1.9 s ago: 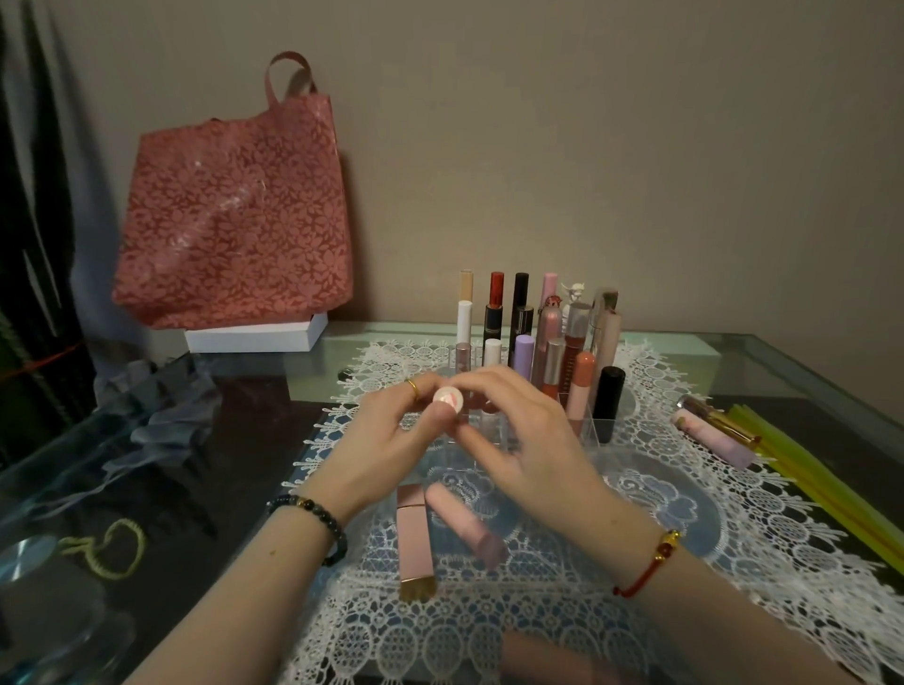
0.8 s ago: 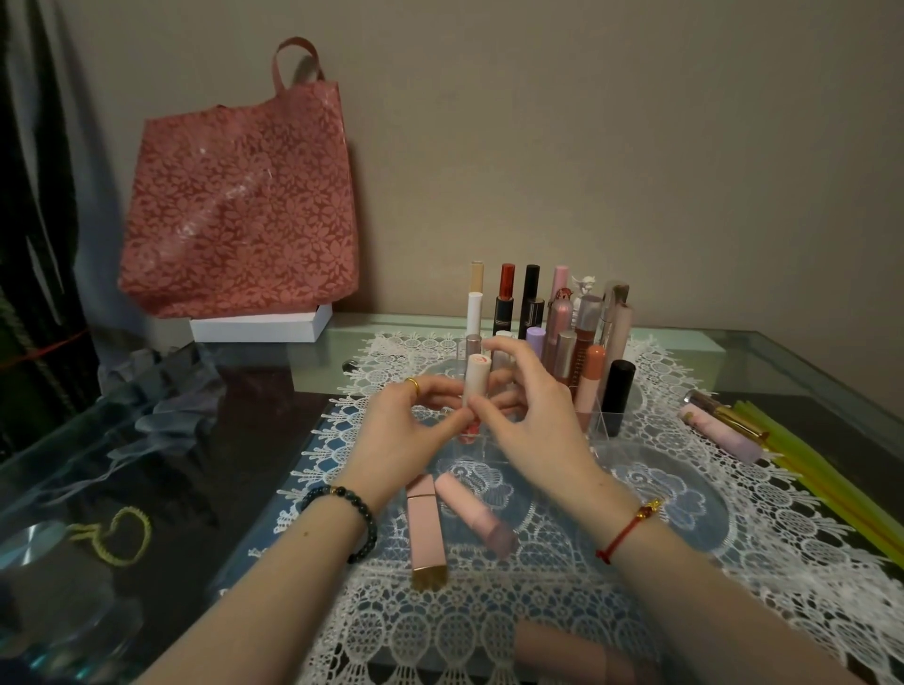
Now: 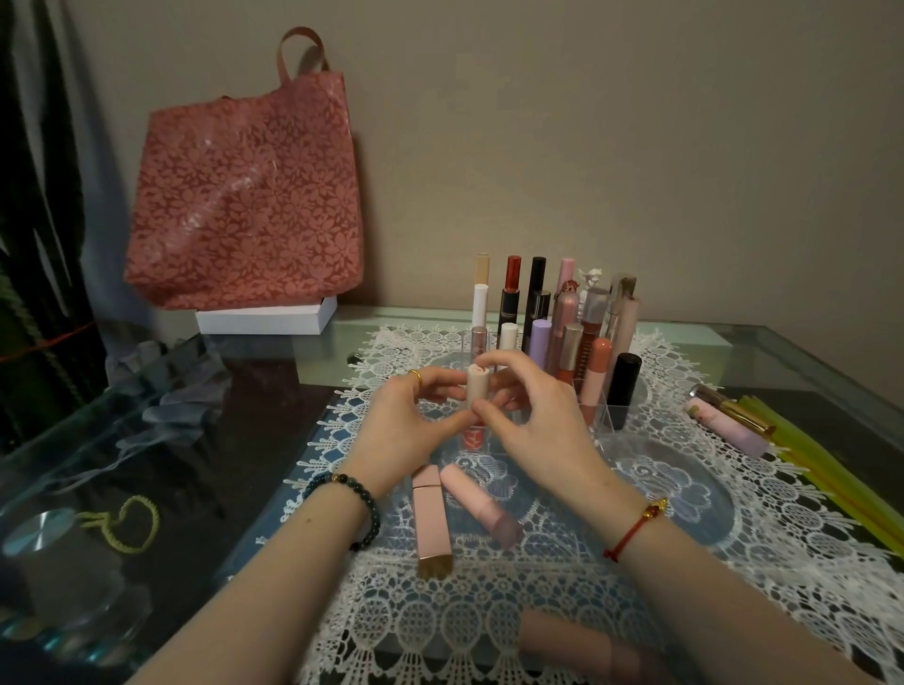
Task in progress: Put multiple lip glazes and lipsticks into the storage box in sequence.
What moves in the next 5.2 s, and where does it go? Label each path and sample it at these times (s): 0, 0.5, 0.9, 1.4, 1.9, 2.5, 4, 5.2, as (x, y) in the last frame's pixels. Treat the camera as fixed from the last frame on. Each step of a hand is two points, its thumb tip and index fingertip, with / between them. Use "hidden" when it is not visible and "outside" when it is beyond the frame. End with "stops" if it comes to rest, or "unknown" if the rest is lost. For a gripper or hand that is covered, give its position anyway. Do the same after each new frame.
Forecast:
pink lip glaze with frosted mauve cap: (480, 506) (480, 506) (483, 510) (486, 471) (504, 376) (518, 387) (506, 410) (506, 410)
pink lip glaze with frosted mauve cap: (589, 650) (589, 650) (589, 650) (589, 650) (589, 650) (589, 650) (589, 650) (589, 438)
left hand: (483, 417)/(479, 383) (489, 427)/(487, 405) (491, 485)/(493, 476) (493, 496)/(499, 467) (513, 409)/(511, 378) (494, 431)/(459, 362) (486, 430)/(464, 385) (478, 426)/(465, 388)
right hand: (468, 397)/(467, 361) (489, 423)/(485, 386) (471, 538)/(490, 499) (506, 479)/(507, 469) (498, 380)/(515, 340) (514, 381)/(521, 341) (547, 371)/(545, 315) (597, 451)/(597, 415)

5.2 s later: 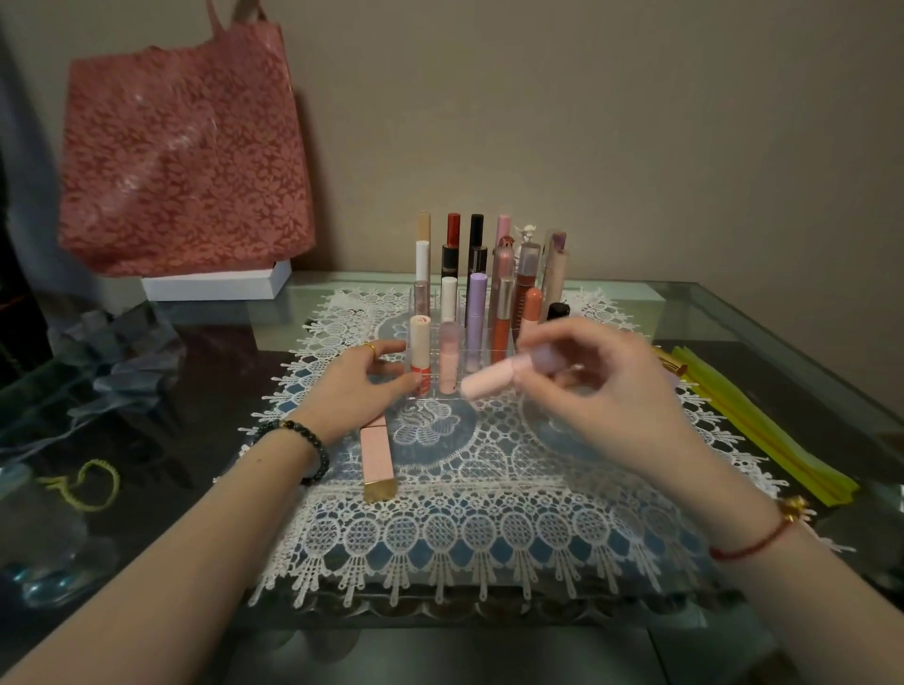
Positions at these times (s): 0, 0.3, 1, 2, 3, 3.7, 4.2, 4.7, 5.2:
pink lip glaze with frosted mauve cap: (511, 371) (507, 297) (482, 338) (474, 360) stops
square pink lipstick with gold end: (376, 455) (376, 455) (376, 455) (376, 455) (382, 434) (418, 370) (498, 302) (521, 313) (507, 342)
left hand: (423, 374)/(412, 341) (424, 370)/(413, 338) (427, 374)/(411, 337) (425, 371)/(409, 336) (385, 400)/(398, 404) (404, 408)/(426, 390) (387, 308)/(399, 317) (436, 383)/(411, 321) (431, 384)/(412, 329)
right hand: (514, 380)/(512, 348) (502, 278)/(516, 248) (474, 328)/(480, 294) (476, 328)/(477, 299) (367, 464)/(354, 440) (425, 372)/(410, 340) (503, 300)/(513, 264) (521, 305)/(526, 270) (503, 332)/(502, 307)

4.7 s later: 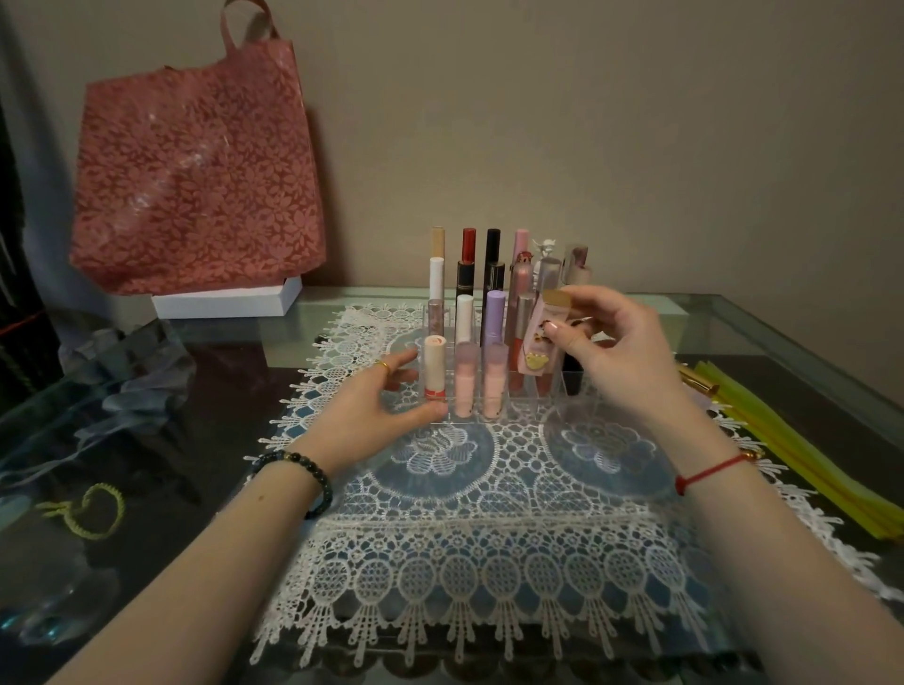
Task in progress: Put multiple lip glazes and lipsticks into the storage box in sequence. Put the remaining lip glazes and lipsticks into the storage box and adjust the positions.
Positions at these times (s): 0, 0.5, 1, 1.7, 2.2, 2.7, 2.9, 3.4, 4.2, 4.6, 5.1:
square pink lipstick with gold end: (542, 333) (527, 364) (522, 380) stops
patterned pink lip glaze with lilac cap: (694, 397) (694, 397) (694, 397) (694, 397) (694, 397) (676, 385) (673, 385) (662, 316) (574, 354) (558, 375) (551, 380)
right hand: (542, 324)/(547, 288) (523, 353)/(522, 327) (520, 365)/(515, 339) (547, 333)/(540, 306) (671, 291)/(669, 268) (655, 375)/(651, 365) (654, 376)/(653, 365) (647, 313)/(657, 300) (566, 350)/(582, 313) (549, 370)/(555, 330) (545, 373)/(549, 335)

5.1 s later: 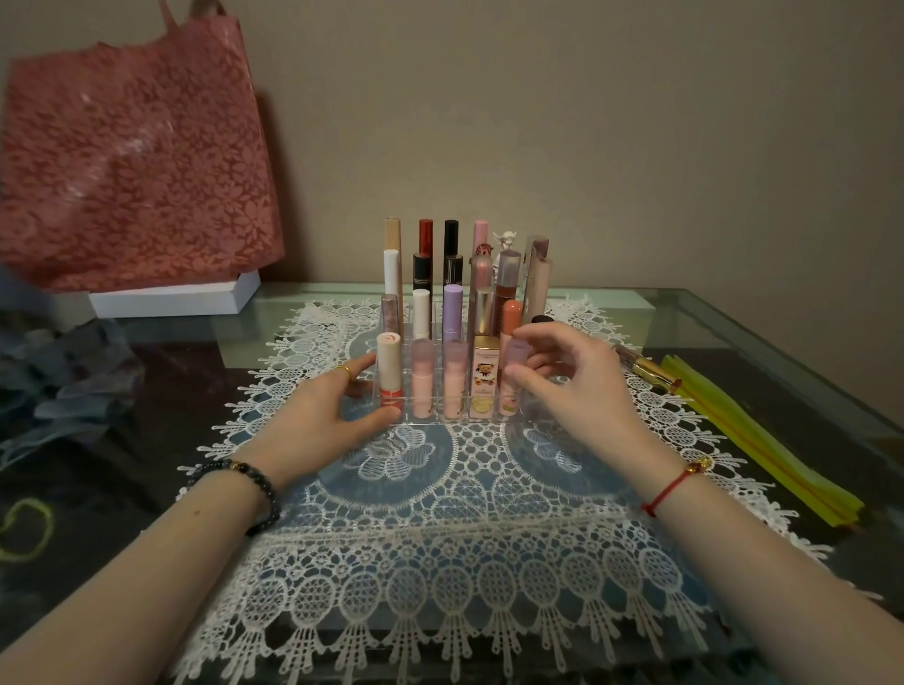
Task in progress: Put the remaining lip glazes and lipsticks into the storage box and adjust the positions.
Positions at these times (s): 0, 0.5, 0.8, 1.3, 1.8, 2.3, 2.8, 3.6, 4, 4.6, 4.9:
gold-capped lip glaze: (648, 370) (648, 370) (648, 370) (654, 364) (652, 358) (653, 287) (570, 339) (546, 372) stops
right hand: (505, 370)/(509, 331) (541, 332)/(545, 300) (627, 307)/(632, 277) (632, 370)/(640, 336) (641, 359)/(644, 345) (641, 283)/(680, 249) (561, 335)/(573, 296) (537, 372)/(542, 329) (549, 341)/(555, 312) (482, 240)/(473, 226) (465, 253)/(470, 254)

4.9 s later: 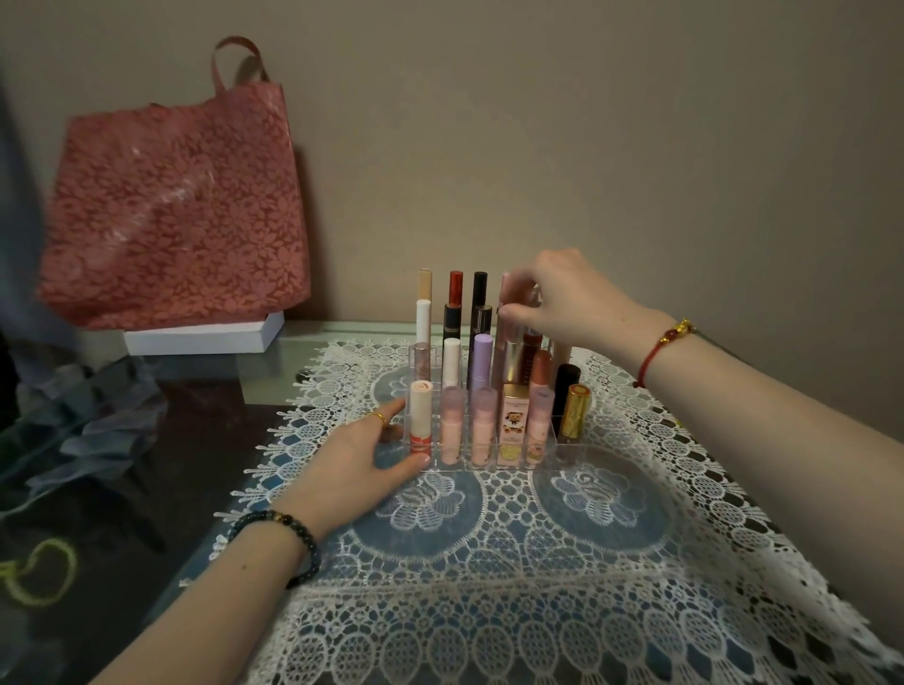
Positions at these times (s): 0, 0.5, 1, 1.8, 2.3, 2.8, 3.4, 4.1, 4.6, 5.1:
right hand: (495, 304)/(498, 304) (503, 314)/(493, 309) (501, 316)/(493, 309) (500, 314)/(492, 309) (519, 294)/(514, 289) (531, 363)/(523, 352) (525, 362)/(518, 353) (524, 362)/(517, 347) (535, 391)/(535, 378) (531, 400)/(535, 397)

